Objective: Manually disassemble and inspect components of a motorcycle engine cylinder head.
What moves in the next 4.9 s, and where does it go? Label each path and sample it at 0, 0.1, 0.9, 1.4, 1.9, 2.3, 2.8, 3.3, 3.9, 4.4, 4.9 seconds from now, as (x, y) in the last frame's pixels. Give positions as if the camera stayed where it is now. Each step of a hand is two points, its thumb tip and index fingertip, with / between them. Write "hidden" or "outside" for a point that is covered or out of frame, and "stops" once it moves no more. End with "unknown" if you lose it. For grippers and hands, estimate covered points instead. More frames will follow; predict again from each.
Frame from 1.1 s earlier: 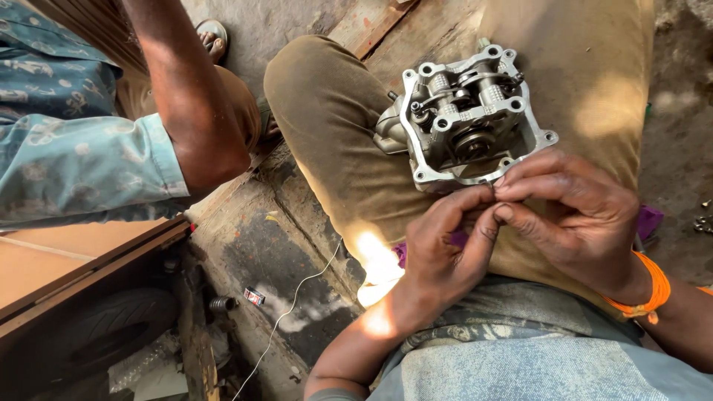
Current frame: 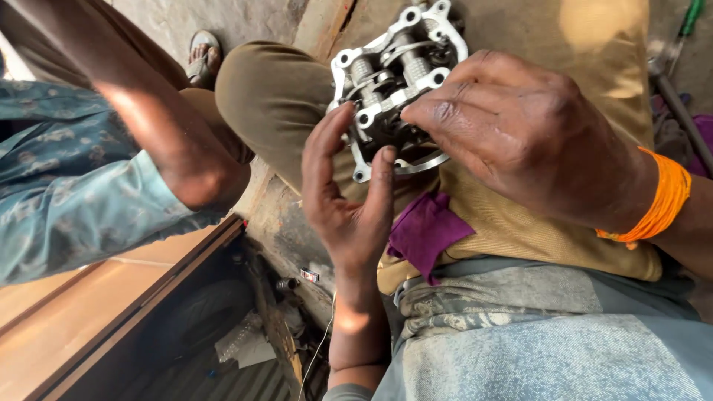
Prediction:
silver engine cylinder head: (396, 95) (397, 94) (386, 109) (390, 108) (379, 111) (408, 82) (408, 82) (408, 82) (381, 86) (381, 91) (384, 92)
small thin metal clip: hidden hidden (392, 120) (402, 130) (390, 129) (400, 151) (411, 176) (420, 127) hidden hidden hidden
left hand: (384, 146)/(344, 114) (390, 141)/(354, 110) (376, 141)/(361, 128) (381, 148)/(378, 130) (376, 145)/(364, 126) (365, 192)/(355, 176) (370, 178)/(364, 171) (390, 152)/(383, 133) (377, 134)/(323, 102) (379, 130)/(339, 104) (383, 131)/(346, 101)
right hand: (429, 136)/(414, 110) (430, 137)/(410, 104) (415, 116)/(416, 104) (414, 131)/(426, 115) (414, 131)/(408, 115) (445, 197)/(441, 184) (472, 200)/(464, 171) (446, 142)/(438, 124) (407, 96)/(414, 84) (406, 95)/(413, 82) (408, 101)/(417, 89)

